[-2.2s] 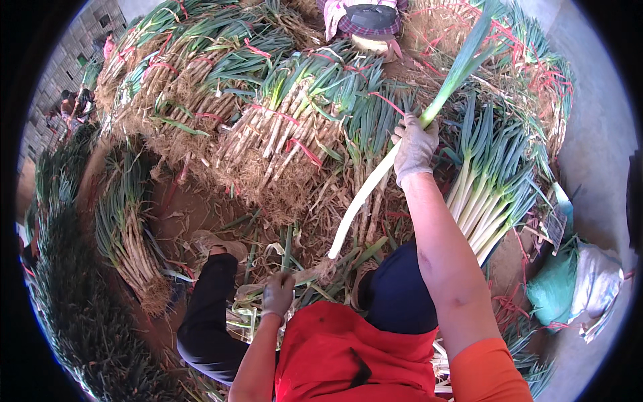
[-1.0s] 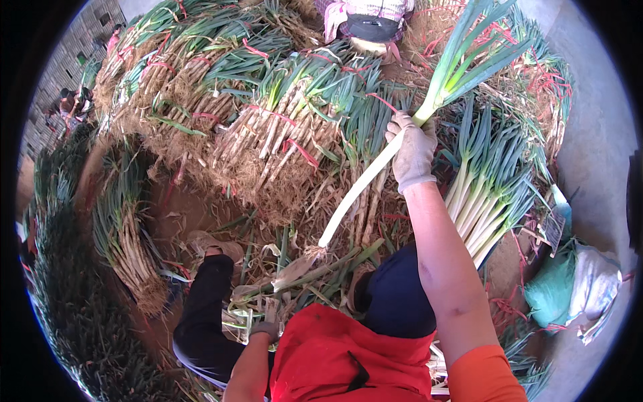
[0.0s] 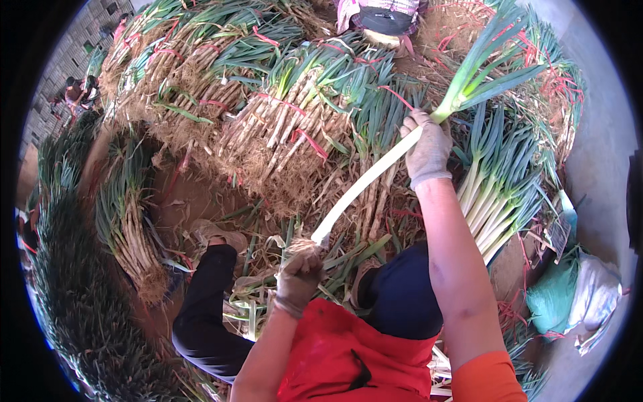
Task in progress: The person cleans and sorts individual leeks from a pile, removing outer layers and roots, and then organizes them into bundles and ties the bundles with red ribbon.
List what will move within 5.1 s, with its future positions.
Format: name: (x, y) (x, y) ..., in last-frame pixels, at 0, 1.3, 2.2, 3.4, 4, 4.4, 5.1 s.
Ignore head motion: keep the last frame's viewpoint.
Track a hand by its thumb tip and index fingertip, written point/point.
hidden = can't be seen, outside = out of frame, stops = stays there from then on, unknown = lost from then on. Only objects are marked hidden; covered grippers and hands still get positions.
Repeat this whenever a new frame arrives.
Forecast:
long white peeled leek: (407, 144) (405, 151) (404, 152) (405, 160) (396, 160) (376, 167) (380, 160)
left hand: (301, 258)/(303, 268) (335, 227)/(332, 220) (332, 231)/(331, 231) (309, 285)/(304, 280) (351, 272)/(350, 263) (352, 256)/(349, 252) (351, 227)/(335, 209)
right hand: (417, 110)/(428, 110) (417, 110)/(428, 110) (418, 110)/(421, 112) (424, 116)/(431, 116) (412, 116)/(411, 119) (383, 127)/(379, 133) (396, 116)/(391, 123)

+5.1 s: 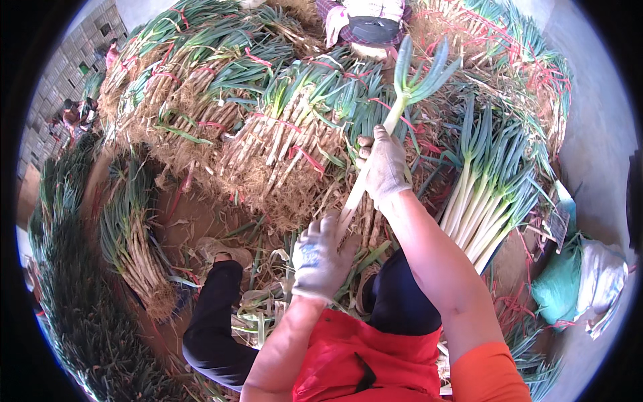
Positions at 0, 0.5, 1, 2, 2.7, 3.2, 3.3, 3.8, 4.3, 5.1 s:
long white peeled leek: (370, 169) (370, 172) (370, 162) (389, 163) (362, 173) (357, 165) (357, 161) (486, 154) (475, 201) (478, 197)
left hand: (347, 234)/(331, 218) (327, 217)/(336, 217) (327, 219)/(325, 214) (301, 242)/(311, 246) (317, 258)/(318, 244) (326, 268)/(322, 267) (324, 279)/(320, 279) (283, 307)/(279, 306) (295, 308)/(291, 304) (332, 284)/(331, 281)
right hand: (381, 126)/(377, 133) (385, 125)/(384, 133) (381, 124)/(380, 129) (411, 117)/(402, 122) (380, 126)/(375, 132) (364, 131)/(361, 131) (370, 130)/(366, 128) (499, 126)/(497, 129) (462, 220)/(464, 225) (429, 280)/(426, 283)

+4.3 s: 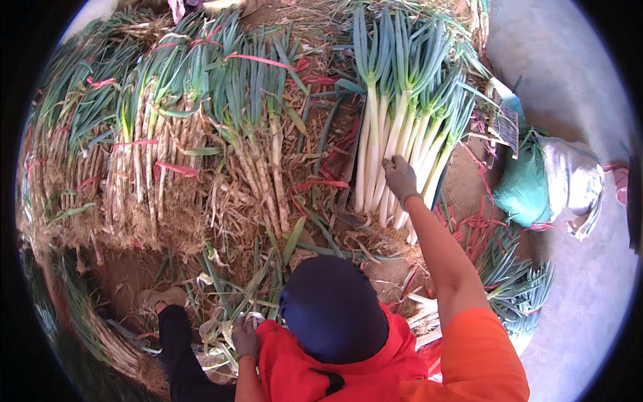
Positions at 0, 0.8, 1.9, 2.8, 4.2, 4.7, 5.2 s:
small bunch of unpeeled leeks: (244, 149) (244, 149) (244, 149) (249, 149) (232, 154) (230, 164) (222, 168)
left hand: (249, 321)/(244, 317) (267, 286)/(266, 281) (277, 226)/(267, 227) (271, 224)/(275, 228) (248, 261)/(239, 254) (243, 311)/(230, 302) (250, 253)/(240, 249)
right hand: (386, 160)/(391, 164) (369, 244)/(368, 245) (283, 198)/(283, 173) (272, 206)/(279, 202) (256, 225)/(257, 223) (248, 226)/(246, 222) (242, 236)/(246, 236)

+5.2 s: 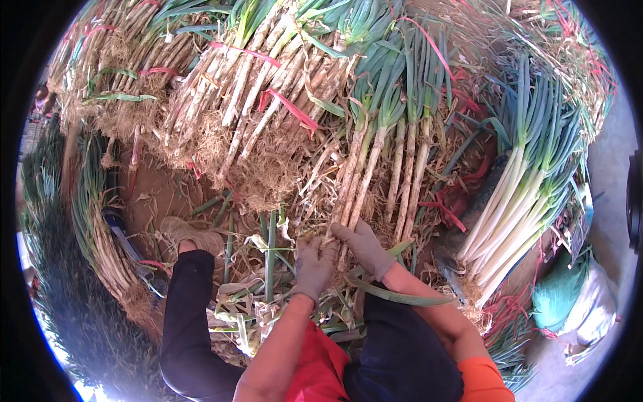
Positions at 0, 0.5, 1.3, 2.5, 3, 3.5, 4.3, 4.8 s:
small bunch of unpeeled leeks: (368, 146) (372, 146) (363, 149) (393, 156) (53, 201) (104, 257) (99, 233) (99, 233)
slender leek with green top: (424, 146) (424, 146) (424, 146) hidden hidden hidden (432, 146) (403, 140)
dirty leek with green top: hidden hidden hidden hidden hidden hidden (408, 144) (390, 135)
left hand: (333, 244)/(320, 232) (284, 305)/(281, 298) (338, 254)/(337, 240) (336, 284)/(295, 247) (98, 286)/(93, 290) (130, 284)/(126, 298) (124, 290)/(118, 296) (311, 232)/(310, 219)
right hand: (337, 224)/(337, 223) (351, 219)/(345, 209) (328, 235)/(324, 236) (381, 126)/(366, 90) (68, 284)/(62, 229) (381, 214)/(380, 201) (414, 214)/(427, 207) (374, 201)/(380, 194)

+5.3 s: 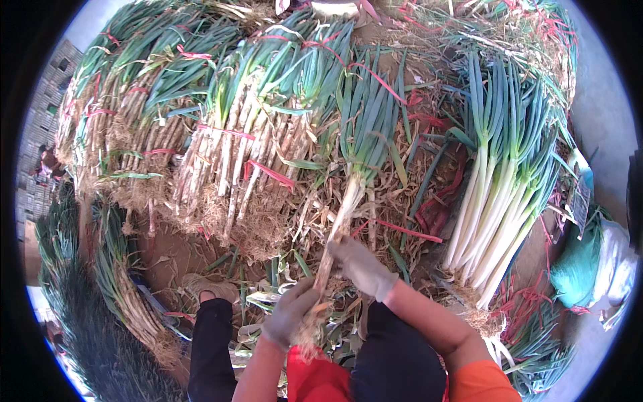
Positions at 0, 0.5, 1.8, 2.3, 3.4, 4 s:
slender leek with green top: (352, 196) (298, 227) (360, 202) (402, 181) (335, 190) (384, 147)
leek outer leaves and skin: hidden hidden (283, 321) (280, 323) (281, 299) (281, 299)
left hand: (323, 297)/(325, 286) (307, 369)/(311, 360) (309, 340)/(308, 321) (308, 352)/(309, 352) (313, 353)/(320, 347) (286, 367)/(278, 351)
right hand: (333, 242)/(324, 245) (306, 235)/(301, 218) (365, 125)/(362, 135) (420, 112)/(417, 118) (319, 170)/(319, 173) (369, 132)/(371, 137)

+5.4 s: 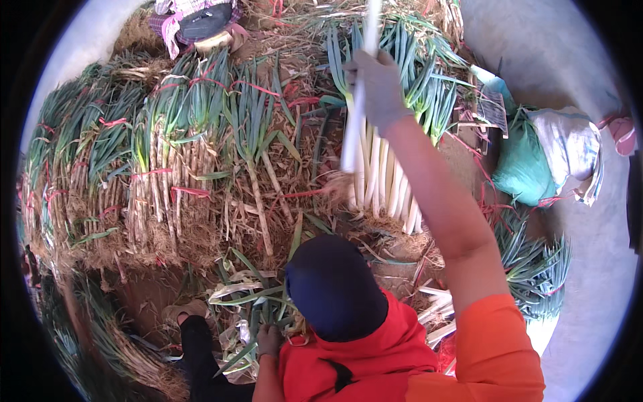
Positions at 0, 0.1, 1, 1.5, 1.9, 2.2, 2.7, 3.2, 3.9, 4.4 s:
slender leek with green top: (366, 65) (382, 64) (371, 118) (371, 118) hidden hidden hidden hidden hidden hidden
dirty leek with green top: (252, 173) (252, 173) (252, 171) (239, 164) (206, 259) (226, 240) (158, 271) (200, 231) (216, 215) (220, 196)
left hand: (275, 323)/(275, 323) (274, 324)/(276, 325) (273, 252)/(267, 248) (275, 251)/(275, 252) (256, 353)/(246, 328) (264, 376)/(262, 360) (218, 329)/(223, 325) (275, 357)/(264, 342) (178, 220)/(177, 211) (203, 240)/(203, 238)
right hand: (339, 53)/(342, 57) (367, 69)/(369, 72) (380, 188)/(390, 172) (383, 179)/(393, 164) (282, 170)/(267, 186) (204, 179)/(205, 191) (193, 277)/(196, 276) (172, 174)/(168, 180) (168, 175)/(162, 177) (184, 145)/(180, 152)

